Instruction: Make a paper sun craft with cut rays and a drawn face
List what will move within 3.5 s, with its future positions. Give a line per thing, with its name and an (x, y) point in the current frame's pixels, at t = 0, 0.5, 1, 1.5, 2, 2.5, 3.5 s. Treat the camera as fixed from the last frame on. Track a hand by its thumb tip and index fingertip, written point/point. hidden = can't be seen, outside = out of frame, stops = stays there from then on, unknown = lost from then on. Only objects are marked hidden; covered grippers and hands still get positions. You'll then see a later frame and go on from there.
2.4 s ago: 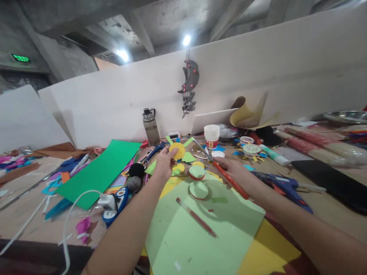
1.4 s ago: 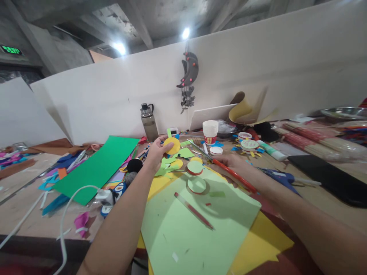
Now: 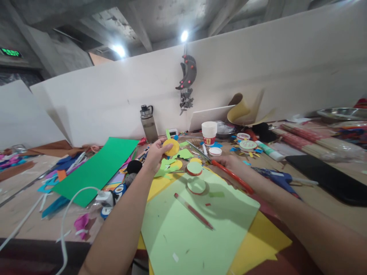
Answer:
yellow paper sun with green rays: (171, 147) (184, 148) (188, 150) (190, 151) (191, 152) (179, 148) (167, 144)
left hand: (174, 145)/(170, 139) (184, 145)/(180, 144) (189, 146)/(184, 145) (190, 147)/(187, 147) (191, 148)/(189, 147) (181, 144)/(178, 142) (171, 141)/(170, 139)
right hand: (207, 168)/(204, 167) (204, 162)/(207, 165) (201, 164)/(206, 169) (202, 164)/(206, 169) (202, 164)/(207, 167) (206, 160)/(213, 167) (204, 170)/(215, 175)

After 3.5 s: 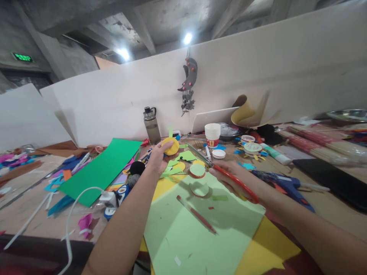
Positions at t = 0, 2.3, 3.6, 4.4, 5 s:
yellow paper sun with green rays: (170, 146) (172, 156) (181, 150) (192, 156) (192, 156)
left hand: (174, 142)/(173, 141) (178, 157)/(180, 151) (180, 148)/(182, 144) (191, 154)/(195, 149) (192, 154)/(195, 149)

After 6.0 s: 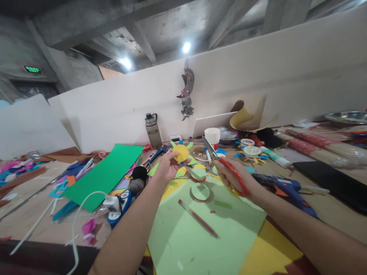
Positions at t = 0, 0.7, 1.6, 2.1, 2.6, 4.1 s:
yellow paper sun with green rays: (181, 153) (178, 152) (180, 156) (184, 159) (185, 158) (189, 157)
scissors with red and yellow handles: (221, 161) (220, 164) (218, 170) (218, 173) (216, 172) (225, 183)
left hand: (179, 153)/(178, 149) (177, 152)/(173, 151) (181, 157)/(175, 156) (185, 161)/(180, 158) (186, 159)/(182, 158) (187, 153)/(185, 155)
right hand: (212, 162)/(219, 168) (210, 165)/(216, 168) (216, 169)/(215, 168) (221, 175)/(224, 172) (220, 177)/(221, 174) (217, 184)/(217, 182)

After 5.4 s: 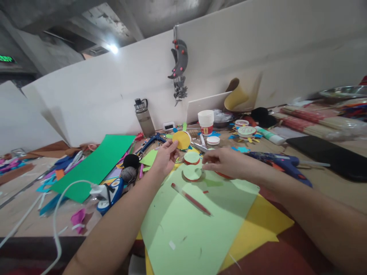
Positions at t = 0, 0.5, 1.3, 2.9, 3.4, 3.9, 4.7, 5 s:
yellow paper sun with green rays: (181, 140) (191, 145) (195, 146) (178, 142) (182, 148) (188, 156) stops
blue hot glue gun: (284, 164) (284, 164) (284, 164) hidden hidden hidden (254, 152) (265, 154)
left hand: (180, 141)/(176, 143) (189, 144)/(185, 148) (187, 141)/(196, 148) (177, 144)/(175, 142) (179, 152)/(175, 143) (182, 155)/(178, 151) stops
right hand: (201, 165)/(204, 166) (205, 149)/(197, 135) (207, 147)/(197, 142) unknown

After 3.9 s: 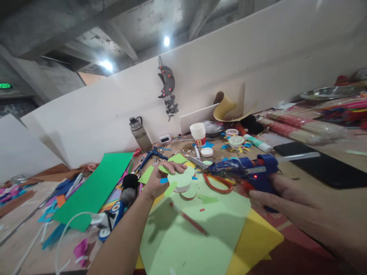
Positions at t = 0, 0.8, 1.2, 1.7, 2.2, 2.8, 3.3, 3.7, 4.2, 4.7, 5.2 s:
yellow paper sun with green rays: (182, 180) (181, 180) (181, 180) (179, 175) (177, 171) (174, 170) (178, 175) (177, 175) (178, 168) (179, 169) (183, 168)
blue hot glue gun: hidden (238, 177) (250, 173) (263, 170) (273, 168) (274, 175) stops
small light green paper strip: (205, 199) (205, 199) (205, 199) (205, 199) (205, 199) (202, 195) (197, 170) (190, 167) (194, 164) (193, 166) (194, 163)
left hand: (175, 181)/(173, 174) (173, 180)/(172, 174) (174, 180)/(172, 174) (171, 173)/(169, 168) (175, 176)/(170, 166) (173, 174)/(169, 164) (171, 175)/(170, 169) (172, 174)/(169, 168) (178, 172)/(179, 165) (179, 172)/(181, 167) (183, 172)/(183, 164)

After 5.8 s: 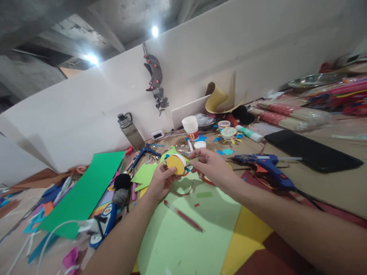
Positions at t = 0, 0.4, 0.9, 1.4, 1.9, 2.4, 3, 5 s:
yellow paper sun with green rays: (176, 164) (176, 164) (176, 163) (176, 162) (177, 164) (178, 164) (178, 165) (172, 174)
small light green paper strip: (185, 156) (185, 155) (191, 161) (190, 160) (188, 163) (188, 163) (188, 163) hidden
left hand: (177, 168)/(176, 161) (177, 168)/(176, 161) (177, 167)/(175, 160) (176, 166)/(173, 161) (178, 167)/(175, 161) (178, 168)/(175, 162) (178, 168)/(175, 162) (166, 175)/(163, 167)
right hand: (189, 162)/(190, 158) (189, 156)/(188, 158) (195, 151)/(189, 154) (194, 151)/(193, 154) (188, 159)/(191, 165) stops

